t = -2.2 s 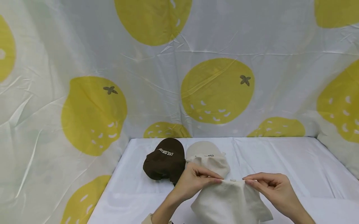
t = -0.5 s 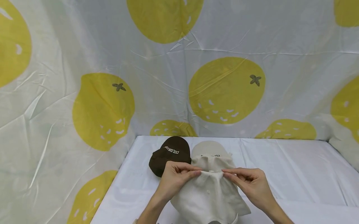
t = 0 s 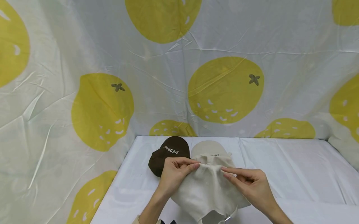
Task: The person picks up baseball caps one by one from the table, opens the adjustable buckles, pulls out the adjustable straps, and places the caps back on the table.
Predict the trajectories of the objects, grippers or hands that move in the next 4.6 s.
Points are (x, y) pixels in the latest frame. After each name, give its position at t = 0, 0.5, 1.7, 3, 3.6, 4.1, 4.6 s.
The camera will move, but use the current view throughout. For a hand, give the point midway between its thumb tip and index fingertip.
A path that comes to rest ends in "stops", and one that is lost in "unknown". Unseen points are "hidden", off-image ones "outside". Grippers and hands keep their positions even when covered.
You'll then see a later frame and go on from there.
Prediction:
cream baseball cap: (210, 192) (204, 180) (205, 178) (205, 183) (205, 182) (208, 173) (203, 168)
left hand: (196, 165) (194, 158) (197, 157) (196, 156) (194, 154) (202, 175) (211, 192)
right hand: (221, 176) (216, 181) (214, 180) (219, 175) (219, 168) (218, 159) (216, 155)

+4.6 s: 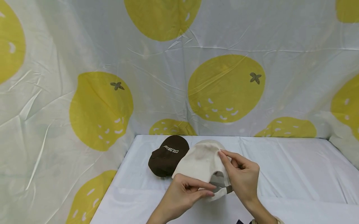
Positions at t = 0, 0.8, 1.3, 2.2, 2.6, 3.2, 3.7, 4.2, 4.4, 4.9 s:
cream baseball cap: (203, 168) (202, 167) (202, 166) (206, 163) stops
left hand: (211, 193) (212, 196) (210, 194) (202, 172) (198, 163) (193, 157) (193, 157) stops
right hand: (217, 155) (217, 153) (217, 154) (223, 150) (222, 155) (217, 168) (213, 170) (218, 169) (220, 168) (226, 166)

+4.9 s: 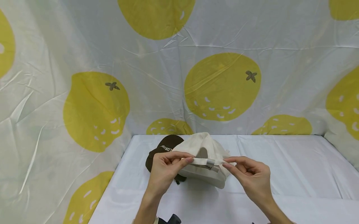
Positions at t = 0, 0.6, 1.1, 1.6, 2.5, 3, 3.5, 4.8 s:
left hand: (189, 160) (193, 163) (207, 162) (214, 161) (214, 161) (213, 160) (217, 161) (214, 154)
right hand: (223, 165) (225, 162) (222, 162) (219, 163) (219, 161) (219, 162) (220, 162) (214, 162)

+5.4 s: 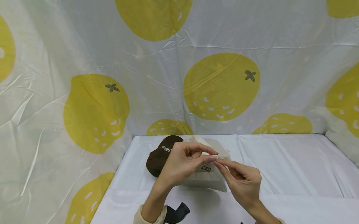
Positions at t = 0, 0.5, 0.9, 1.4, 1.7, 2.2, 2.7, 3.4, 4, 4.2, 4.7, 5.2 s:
cream baseball cap: (202, 169) (202, 170) (202, 170) (202, 169) (202, 169) (201, 170) (201, 170) (201, 169) (201, 168) (201, 165) (197, 190) (201, 184)
left hand: (213, 157) (214, 158) (214, 159) (213, 158) (214, 159) (213, 160) (211, 160) (205, 154) (206, 151) (193, 140) (178, 136) (180, 138)
right hand: (213, 164) (212, 167) (212, 167) (212, 166) (212, 165) (212, 166) (211, 166) (212, 166) (213, 165) (213, 164) (205, 168) (207, 168)

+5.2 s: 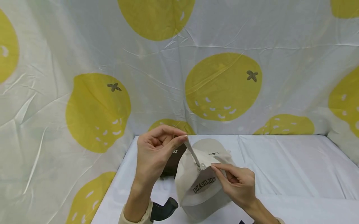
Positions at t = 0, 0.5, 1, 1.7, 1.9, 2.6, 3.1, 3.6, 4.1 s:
left hand: (182, 137) (186, 140) (186, 141) (179, 143) (179, 147) (189, 167) (196, 171) (200, 171) (201, 169)
right hand: (209, 168) (211, 167) (212, 167) (213, 165) (214, 165) stops

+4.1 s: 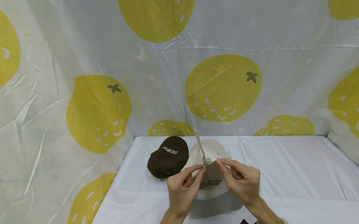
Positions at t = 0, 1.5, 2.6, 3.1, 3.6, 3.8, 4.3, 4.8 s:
left hand: (201, 169) (200, 164) (202, 166) (202, 168) (204, 169) (202, 168) (196, 164) (188, 162)
right hand: (215, 163) (211, 168) (213, 169) (212, 171) (215, 170) (218, 168) (220, 165) (224, 163)

